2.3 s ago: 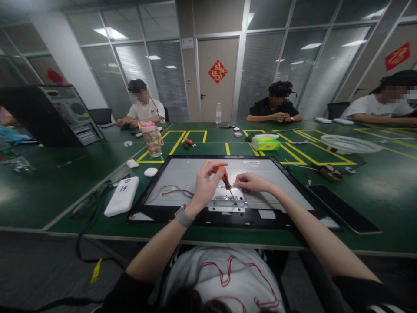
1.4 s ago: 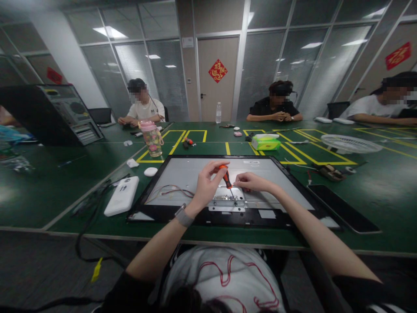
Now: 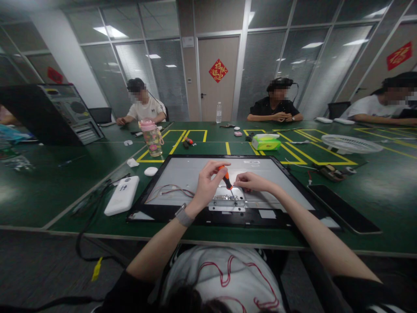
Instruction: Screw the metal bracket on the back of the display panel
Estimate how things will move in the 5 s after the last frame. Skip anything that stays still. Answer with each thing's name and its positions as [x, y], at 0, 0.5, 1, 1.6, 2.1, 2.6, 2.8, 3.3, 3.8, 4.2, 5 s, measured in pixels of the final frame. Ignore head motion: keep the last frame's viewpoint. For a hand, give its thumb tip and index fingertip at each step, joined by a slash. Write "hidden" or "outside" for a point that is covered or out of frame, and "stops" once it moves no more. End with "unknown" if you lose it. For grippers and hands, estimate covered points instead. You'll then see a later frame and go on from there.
left hand: [226, 169]/[231, 165] [226, 169]/[230, 166] [224, 168]/[230, 162] [221, 167]/[230, 162] [227, 169]/[230, 165] [225, 168]/[229, 162] [223, 166]/[229, 160] [223, 167]/[229, 158] [222, 167]/[227, 158] [218, 166]/[227, 158] [225, 168]/[230, 160]

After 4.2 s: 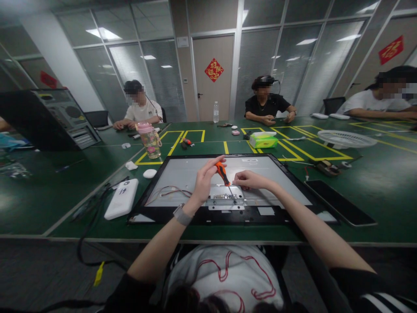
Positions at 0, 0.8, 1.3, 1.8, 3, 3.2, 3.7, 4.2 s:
right hand: [232, 183]/[238, 186] [232, 183]/[237, 186] [231, 183]/[237, 186] [232, 183]/[239, 185] [236, 170]/[237, 164] [234, 168]/[237, 161] [243, 170]/[237, 166] [246, 156]/[247, 160]

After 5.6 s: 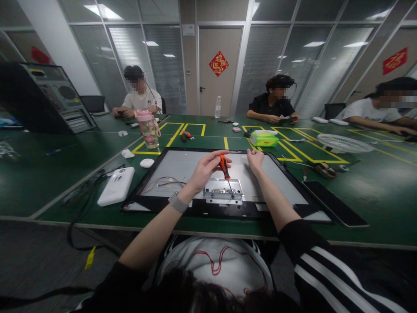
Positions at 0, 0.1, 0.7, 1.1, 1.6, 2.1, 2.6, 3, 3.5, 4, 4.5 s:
right hand: [249, 150]/[253, 156] [250, 149]/[254, 156] [272, 151]/[262, 154] [273, 149]/[267, 152] [278, 151]/[272, 153] [278, 151]/[270, 152] [270, 150]/[263, 149] [262, 148]/[257, 148] [238, 149]/[239, 154] [233, 157]/[236, 161] [233, 173]/[232, 178]

